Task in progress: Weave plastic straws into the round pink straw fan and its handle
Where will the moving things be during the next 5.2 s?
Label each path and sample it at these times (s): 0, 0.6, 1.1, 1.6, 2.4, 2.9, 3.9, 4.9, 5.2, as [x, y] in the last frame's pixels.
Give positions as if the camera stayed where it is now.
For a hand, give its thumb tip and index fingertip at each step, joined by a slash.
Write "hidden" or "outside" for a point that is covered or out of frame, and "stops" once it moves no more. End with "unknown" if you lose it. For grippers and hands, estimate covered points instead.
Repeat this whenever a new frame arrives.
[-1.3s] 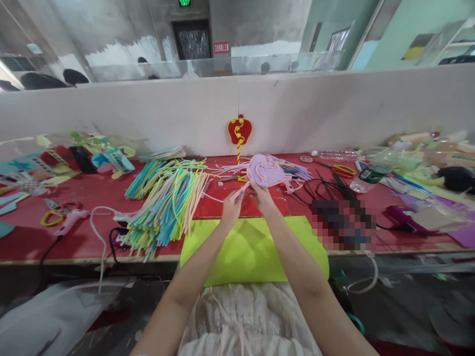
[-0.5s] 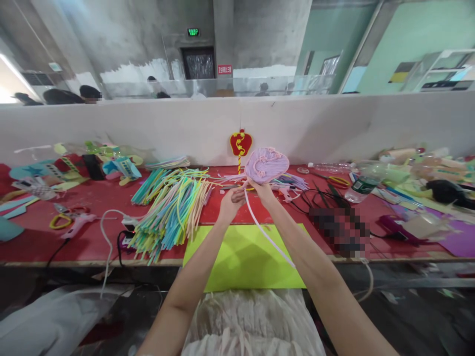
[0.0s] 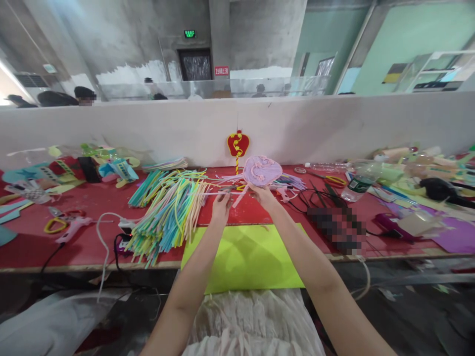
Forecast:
round pink woven fan: [262, 171] [270, 175] [268, 166] [266, 167] [269, 162] [269, 154] [237, 152] [242, 156] [242, 157]
pink straw: [217, 194] [229, 221] [219, 205] [231, 205] [236, 200] [242, 204] [224, 228] [220, 234] [220, 233]
left hand: [230, 194]/[229, 191] [240, 203]/[240, 199] [234, 200]/[234, 201] [236, 201]/[238, 209] [237, 203]/[238, 199] [237, 197]/[240, 193] [238, 206]/[238, 200] [239, 210]/[238, 206] [239, 210]/[238, 206]
right hand: [249, 185]/[247, 182] [254, 180]/[252, 179] [253, 184]/[251, 182] [254, 185]/[251, 184] [253, 180]/[250, 178] [251, 174]/[248, 173] [242, 177]/[239, 178] [244, 184]/[244, 181] [246, 182]/[244, 183]

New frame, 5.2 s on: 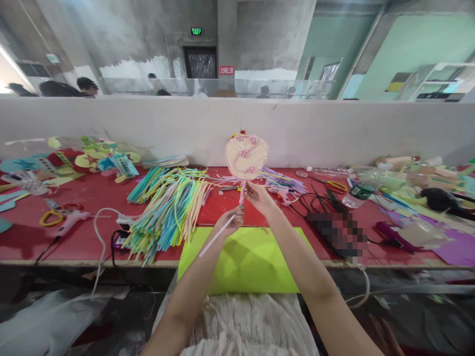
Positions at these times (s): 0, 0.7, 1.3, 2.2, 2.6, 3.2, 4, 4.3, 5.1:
round pink woven fan: [246, 157] [256, 162] [257, 160] [259, 160] [250, 154] [266, 159] [261, 163] [253, 160] [255, 160]
pink straw: [220, 233] [219, 235] [220, 237] [219, 238] [219, 238] [231, 227] [224, 212] stops

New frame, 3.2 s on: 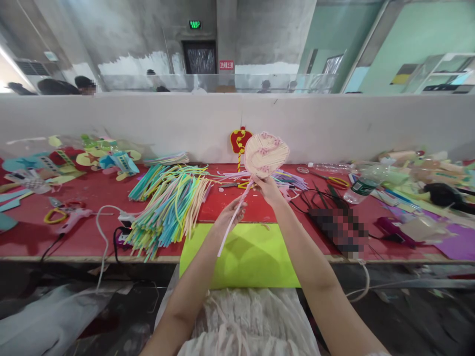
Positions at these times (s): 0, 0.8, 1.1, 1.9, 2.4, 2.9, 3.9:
round pink woven fan: [266, 155] [261, 159] [253, 156] [254, 156] [254, 156] [250, 162] [242, 180]
pink straw: [231, 223] [224, 209] [224, 211] [223, 211] [224, 210] [222, 215] [216, 220]
left hand: [242, 209]/[243, 197] [239, 205]/[241, 204] [240, 207]/[242, 205] [237, 205]/[241, 205] [237, 205]/[242, 205] [235, 210]/[239, 209] [231, 213]/[235, 213]
right hand: [253, 178]/[252, 179] [253, 180]/[251, 180] [255, 175]/[249, 179] [255, 176]/[249, 179] [254, 176]/[250, 180] [251, 179]/[248, 183] [239, 192]/[240, 193]

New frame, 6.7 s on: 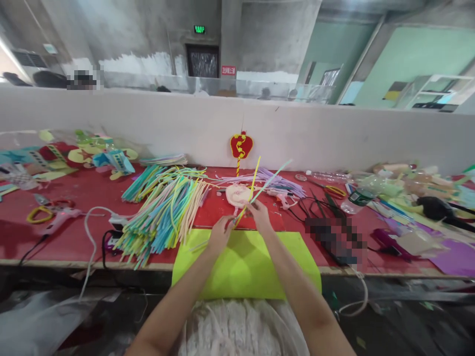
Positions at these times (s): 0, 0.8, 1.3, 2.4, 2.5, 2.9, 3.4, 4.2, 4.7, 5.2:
round pink woven fan: [239, 196] [239, 196] [239, 196] [239, 196] [239, 196] [239, 196] [239, 196] [239, 196] [239, 195] [240, 185]
pink straw: [200, 246] [200, 246] [200, 246] hidden hidden hidden hidden hidden [226, 224] [230, 229]
yellow straw: [253, 183] [246, 196] [245, 190] [268, 206] [267, 208] [274, 214] [261, 221] [286, 211] [285, 212] [282, 215]
pale green straw: [266, 184] [267, 193] [273, 200] [277, 209] stops
left hand: [234, 222]/[236, 217] [232, 222]/[235, 221] [230, 221]/[232, 220] [229, 218]/[229, 219] [229, 218]/[228, 218] [234, 203]/[236, 203] [232, 206]/[234, 210] unknown
right hand: [247, 203]/[247, 205] [251, 207]/[247, 210] [276, 212]/[279, 211] [251, 209]/[245, 212] [251, 209]/[245, 213] [268, 206]/[260, 211] [247, 213]/[242, 215] [256, 204]/[251, 204] [263, 203]/[256, 202] [264, 202]/[261, 199]

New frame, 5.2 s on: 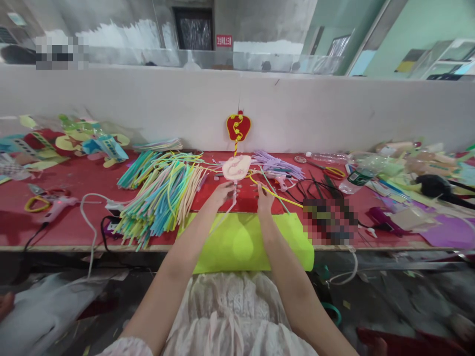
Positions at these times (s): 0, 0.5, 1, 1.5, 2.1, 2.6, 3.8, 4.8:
round pink woven fan: [237, 168] [235, 162] [235, 164] [228, 163] [230, 163] [233, 162] [237, 151] [236, 144]
pink straw: [227, 213] [223, 232] [223, 235] [223, 232] [224, 233] [222, 234] [223, 229] [225, 227]
yellow straw: [278, 197] [274, 187] [268, 185] [262, 213] [266, 197] [272, 193] [251, 171] [256, 169]
left hand: [237, 188]/[238, 184] [235, 192]/[235, 185] [237, 193]/[236, 185] [232, 188]/[233, 183] [234, 190]/[233, 188] [232, 188]/[233, 187] [235, 180]/[236, 178] [238, 177]/[236, 172]
right hand: [260, 185]/[258, 182] [253, 185]/[246, 186] [253, 185]/[247, 187] [248, 188]/[243, 188] [247, 188]/[240, 188] [247, 188]/[240, 189] [247, 177]/[247, 176] [244, 171]/[248, 170]

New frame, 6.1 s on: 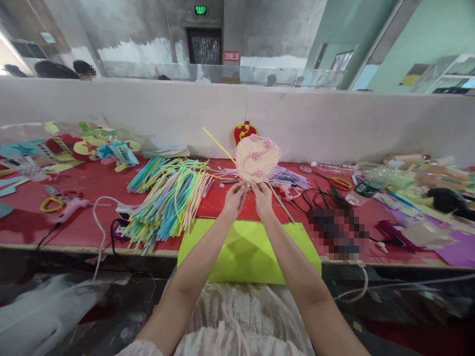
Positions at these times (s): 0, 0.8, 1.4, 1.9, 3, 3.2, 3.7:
yellow straw: [223, 149] [216, 150] [204, 165] [208, 165] [216, 210] [229, 221] [260, 230]
left hand: [247, 186]/[246, 185] [247, 190]/[248, 191] [248, 193]/[248, 193] [245, 190]/[248, 191] [236, 189]/[236, 188] [242, 195]/[242, 193] [253, 206]/[257, 204]

